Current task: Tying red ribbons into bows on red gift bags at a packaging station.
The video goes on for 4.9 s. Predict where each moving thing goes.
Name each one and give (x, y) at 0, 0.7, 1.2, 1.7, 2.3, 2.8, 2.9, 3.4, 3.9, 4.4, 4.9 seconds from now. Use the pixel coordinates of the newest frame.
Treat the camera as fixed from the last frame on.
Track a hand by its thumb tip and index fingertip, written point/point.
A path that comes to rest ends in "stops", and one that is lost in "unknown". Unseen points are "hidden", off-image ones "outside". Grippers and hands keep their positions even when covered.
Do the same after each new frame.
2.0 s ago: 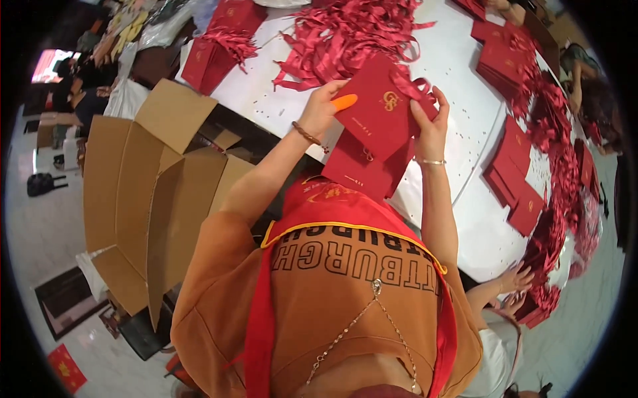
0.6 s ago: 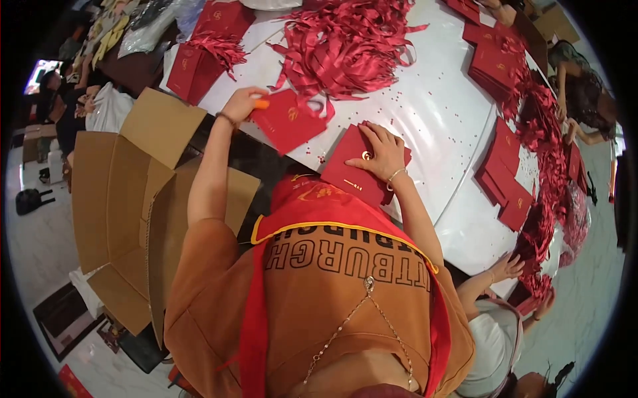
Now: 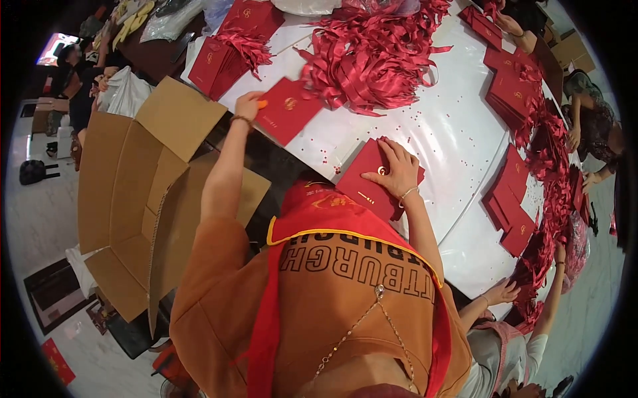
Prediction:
red gift bag with ribbon handles: (286, 110) (269, 92) (302, 70) (372, 40) (294, 100) (287, 100) stops
red satin ribbon: hidden hidden hidden hidden hidden hidden hidden hidden (374, 107) (384, 113) (358, 153)
pile of red ribbons: (371, 60) (371, 60) (381, 60) (420, 63) (409, 64) stops
left hand: (263, 103)/(265, 93) (249, 99)/(250, 92) (284, 77)/(290, 72) (355, 49)/(348, 43) (268, 94)/(264, 85) (356, 163)/(359, 137) (366, 182)/(369, 147) (363, 119)/(362, 102) (344, 109)/(358, 101) (377, 88)/(381, 82) (367, 120)/(376, 111)
right hand: (364, 177)/(382, 142) (365, 177)/(383, 142) (366, 177)/(384, 142) (365, 177)/(384, 141) (365, 175)/(388, 140) (360, 176)/(382, 141) (362, 176)/(383, 141) (368, 172)/(390, 146) (368, 171)/(391, 149) (365, 171)/(389, 150) (385, 163)/(396, 153)

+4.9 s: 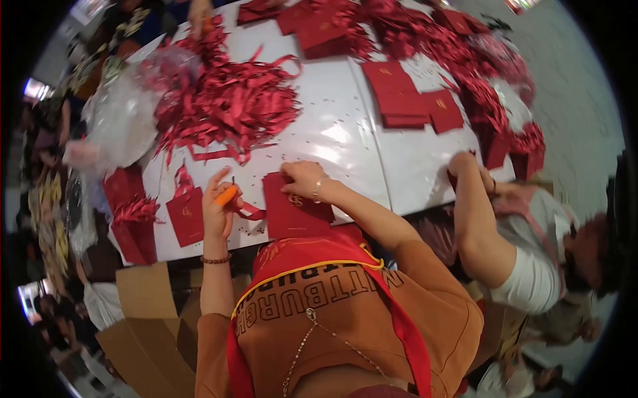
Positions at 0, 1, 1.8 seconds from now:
red satin ribbon: (250, 212) (240, 206) (233, 200)
left hand: (231, 187)/(232, 173) (274, 198)/(273, 195) (259, 202)/(260, 198)

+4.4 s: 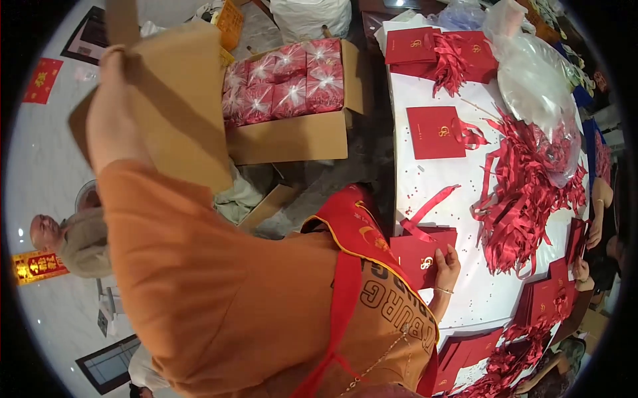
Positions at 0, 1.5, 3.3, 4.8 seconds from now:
red satin ribbon: (424, 211) (424, 211) (424, 211) (442, 195)
empty open cardboard box: (169, 104) outside hidden hidden

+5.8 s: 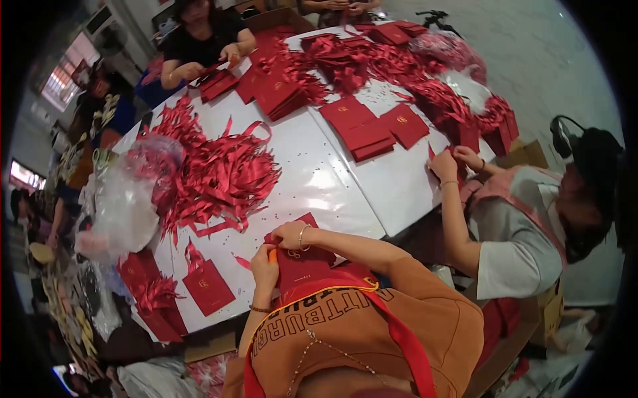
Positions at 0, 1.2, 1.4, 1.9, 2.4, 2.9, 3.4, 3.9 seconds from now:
red satin ribbon: (244, 263) (250, 263) (249, 263) (250, 262) (250, 262) (251, 264) (253, 265) (286, 258)

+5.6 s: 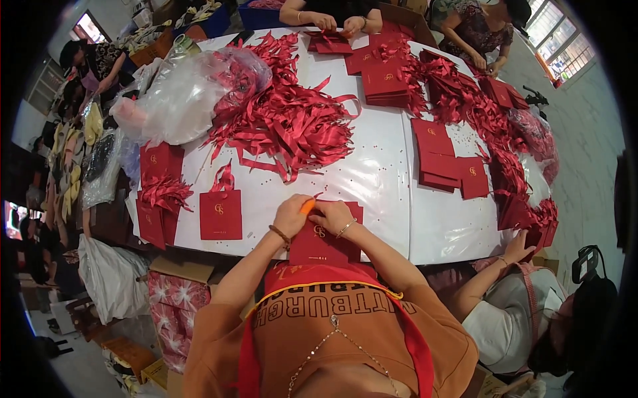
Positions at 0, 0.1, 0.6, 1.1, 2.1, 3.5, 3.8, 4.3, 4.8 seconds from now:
red satin ribbon: (316, 197) (316, 196) (315, 194) (285, 220) (289, 218) (285, 214) (284, 213) (287, 212) (290, 218)
left hand: (306, 203)/(309, 197) (309, 207)/(310, 205) (306, 204)/(312, 192) (324, 214)/(324, 211) (328, 216)/(328, 208) (323, 216)/(322, 211) (321, 212)/(319, 203) (322, 211)/(322, 201) (329, 212)/(329, 204)
right hand: (311, 218)/(314, 210) (321, 217)/(324, 207) (337, 217)/(340, 210) (336, 217)/(340, 209) (337, 218)/(339, 211) (333, 218)/(334, 207) (331, 217)/(330, 206) (332, 214)/(329, 204) (339, 213)/(339, 206)

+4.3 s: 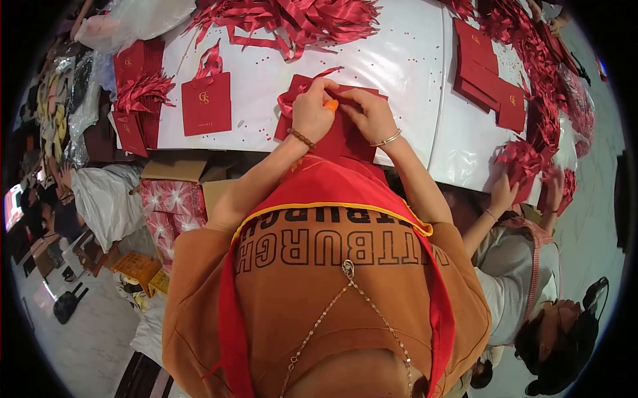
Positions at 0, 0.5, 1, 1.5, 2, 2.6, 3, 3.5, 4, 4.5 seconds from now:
red gift bag with gold logo: (327, 127) (332, 130) (324, 131) (311, 133) (308, 126) (300, 129) (340, 130) (348, 130) stops
red satin ribbon: (287, 100) (291, 108) (283, 104) (317, 118) (312, 118) (322, 90) (360, 98) (383, 81) (356, 75) (341, 77)
red satin ribbon: hidden hidden hidden hidden hidden hidden hidden hidden (277, 52) (295, 59)
left hand: (332, 102)/(334, 89) (341, 104)/(341, 94) (340, 111)/(335, 97) (331, 98)/(327, 100) (330, 73)/(326, 77) (317, 23)/(324, 33) (343, 91)/(352, 76) (323, 90)/(326, 85) (269, 39)/(264, 41) (277, 85)/(285, 79)
right hand: (345, 107)/(342, 95) (354, 107)/(354, 98) (352, 116)/(352, 108) (340, 112)/(339, 107) (341, 113)/(342, 105) (339, 120)/(339, 111) (363, 112)/(362, 102) (348, 114)/(350, 100) (355, 99)/(355, 90) (351, 109)/(352, 93)

